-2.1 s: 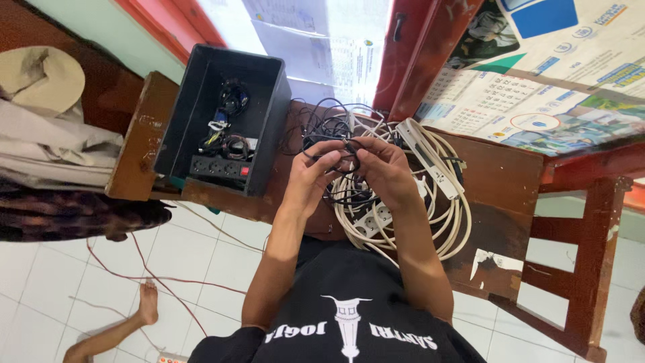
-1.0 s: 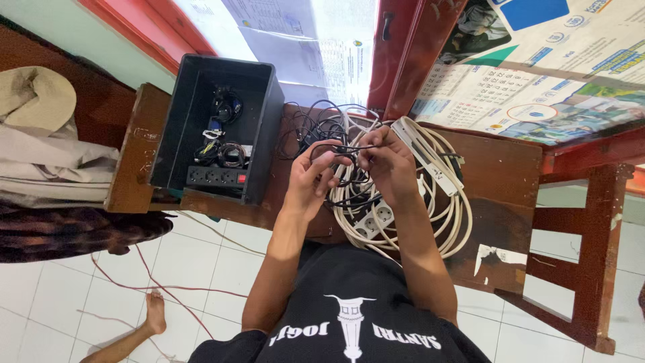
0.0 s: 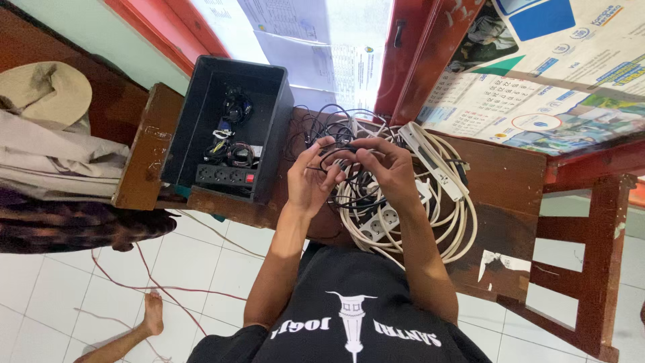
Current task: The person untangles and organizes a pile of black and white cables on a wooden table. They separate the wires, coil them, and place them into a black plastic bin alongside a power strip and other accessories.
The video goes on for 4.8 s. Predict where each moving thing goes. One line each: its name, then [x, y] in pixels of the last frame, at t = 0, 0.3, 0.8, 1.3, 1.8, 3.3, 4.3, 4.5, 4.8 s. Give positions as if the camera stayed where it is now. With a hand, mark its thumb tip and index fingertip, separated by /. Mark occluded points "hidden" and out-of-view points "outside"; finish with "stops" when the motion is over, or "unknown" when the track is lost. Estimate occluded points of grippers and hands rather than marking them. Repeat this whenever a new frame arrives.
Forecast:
thin black cable: [341, 161] [344, 161] [343, 171] [337, 177] [332, 180] [327, 171] [335, 172] [337, 170] [329, 163]
left hand: [310, 146]/[333, 142] [293, 145]/[341, 144] [327, 171]/[348, 147] [328, 167]/[336, 163] [324, 163]/[326, 165] [320, 149]/[325, 153] [327, 160]/[329, 165] [325, 153]/[326, 159] [309, 145]/[313, 148]
right hand: [360, 155]/[354, 146] [358, 165]/[353, 147] [355, 167]/[360, 153] [341, 173]/[340, 164] [340, 175]/[336, 164] [329, 171]/[332, 167] [373, 146]/[376, 143] [371, 139]/[371, 145] [345, 164]/[348, 157]

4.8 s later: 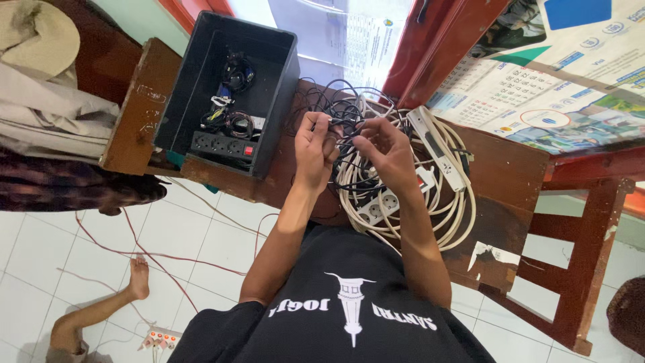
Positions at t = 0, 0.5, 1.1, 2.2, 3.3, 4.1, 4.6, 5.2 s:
thin black cable: [341, 139] [343, 138] [342, 152] [356, 157] [366, 150] [420, 128] [402, 127] [391, 128]
left hand: [321, 117]/[325, 121] [333, 127]/[337, 122] [333, 133]/[341, 148] [347, 153]/[352, 160] [353, 139]/[359, 138] [413, 123]/[416, 122] [398, 123]/[403, 123] [391, 120]/[396, 124]
right hand: [357, 142]/[361, 135] [361, 129]/[363, 119] [356, 137]/[355, 130] [416, 113]/[419, 111] [383, 142]/[378, 136] [433, 135]/[435, 133] [473, 100]/[459, 100] [528, 103]/[505, 81]

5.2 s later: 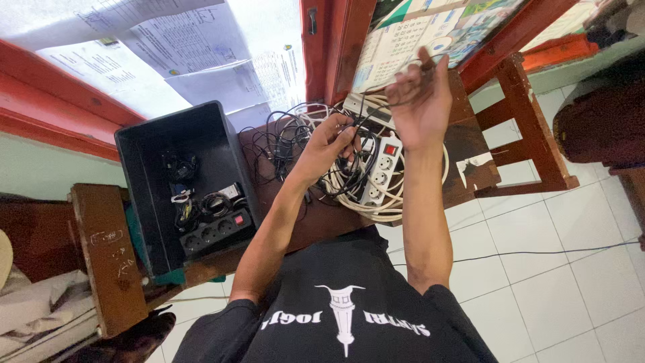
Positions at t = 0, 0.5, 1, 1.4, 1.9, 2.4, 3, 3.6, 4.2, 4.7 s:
thin black cable: [358, 136] [348, 137] [324, 136] [336, 140] [327, 126] [327, 130] [336, 147] [310, 142] [319, 149] [309, 151]
left hand: [351, 130]/[356, 130] [346, 123]/[350, 123] [316, 127]/[321, 130] [330, 136]/[335, 137] [320, 121]/[326, 121] [321, 123]/[327, 123] [334, 142]/[337, 140] [309, 131]/[314, 130] [314, 145]/[317, 145] [298, 133]/[304, 135]
right hand: [448, 59]/[422, 53] [366, 114]/[357, 119] [454, 61]/[437, 74] [443, 60]/[423, 62] [335, 120]/[340, 105] [331, 142]/[340, 130] [357, 113]/[346, 117] [317, 158]/[318, 146] [390, 96]/[378, 95] [345, 140]/[316, 147]

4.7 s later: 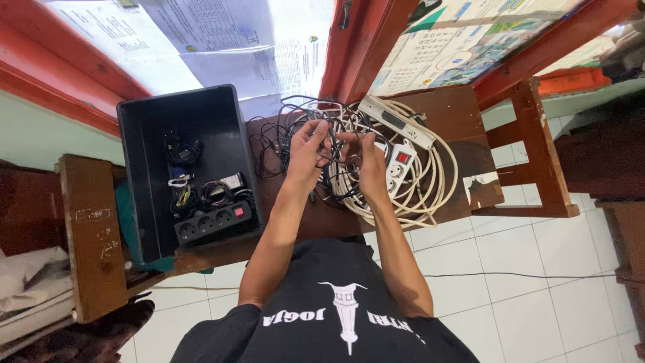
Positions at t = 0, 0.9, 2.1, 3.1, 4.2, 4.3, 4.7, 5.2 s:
thin black cable: [333, 143] [344, 142] [344, 152] [346, 147] [336, 131] [336, 131] [339, 137] [344, 148]
left hand: [323, 124]/[327, 127] [327, 131]/[329, 134] [332, 141]/[336, 147] [328, 139]/[345, 138] [310, 126]/[326, 119] [310, 125]/[327, 119] [322, 130]/[333, 123] [329, 137]/[341, 129]
right hand: [373, 135]/[340, 139] [377, 133]/[373, 127] [356, 136]/[366, 135] [349, 126]/[347, 129] [353, 131]/[350, 125] [352, 135]/[354, 124] [354, 133]/[358, 110] [360, 130]/[361, 129]

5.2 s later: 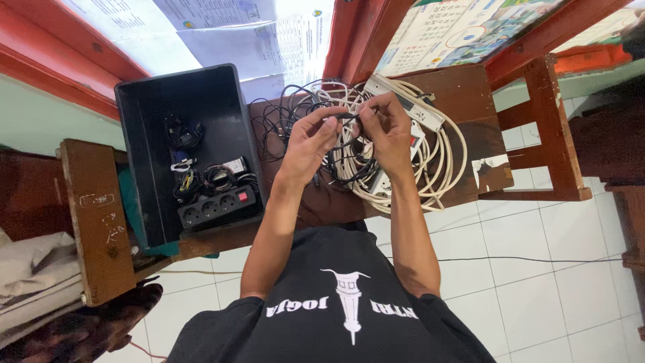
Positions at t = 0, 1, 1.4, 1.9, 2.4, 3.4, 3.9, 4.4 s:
thin black cable: [348, 131] [353, 136] [353, 134] [354, 134] [343, 127] [334, 121] [333, 114] [345, 128]
left hand: [332, 119]/[345, 110] [340, 129]/[350, 123] [341, 124]/[348, 114] [341, 124]/[343, 118] [323, 113]/[327, 106] [322, 108]/[319, 107] [308, 105]/[307, 101] [315, 138]/[328, 118]
right hand: [365, 111]/[366, 110] [371, 106]/[374, 108] [375, 105]/[376, 107] [373, 108]/[372, 109] [351, 117]/[347, 115] [339, 136]/[339, 128] [383, 123]/[370, 116] [400, 105]/[389, 107]

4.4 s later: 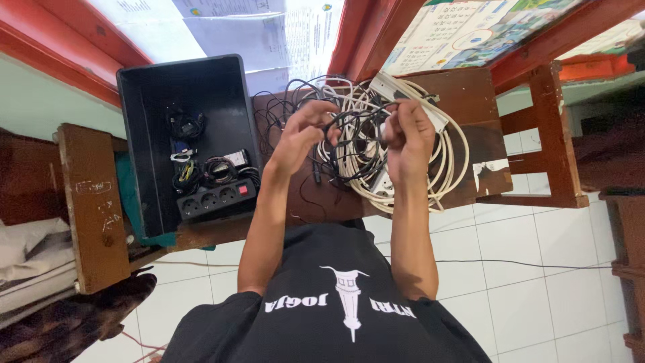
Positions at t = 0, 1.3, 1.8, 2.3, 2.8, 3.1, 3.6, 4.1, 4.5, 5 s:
thin black cable: [351, 126] [341, 125] [344, 122] [337, 120] [344, 123] [341, 123] [329, 115] [330, 115] [344, 129] [334, 124]
left hand: [320, 135]/[334, 115] [323, 103]/[332, 121] [328, 104]/[338, 122] [313, 100]/[326, 117] [331, 104]/[336, 123] [326, 104]/[337, 118] [324, 105]/[331, 119] [314, 101]/[326, 114] [341, 109]/[340, 125] [330, 104]/[334, 121]
right hand: [407, 105]/[396, 106] [337, 134]/[340, 126] [397, 107]/[393, 105] [340, 138]/[337, 130] [405, 118]/[399, 114] [365, 122]/[360, 122] [342, 131]/[337, 122] [338, 132]/[338, 129] [400, 120]/[397, 117] [344, 135]/[341, 127]

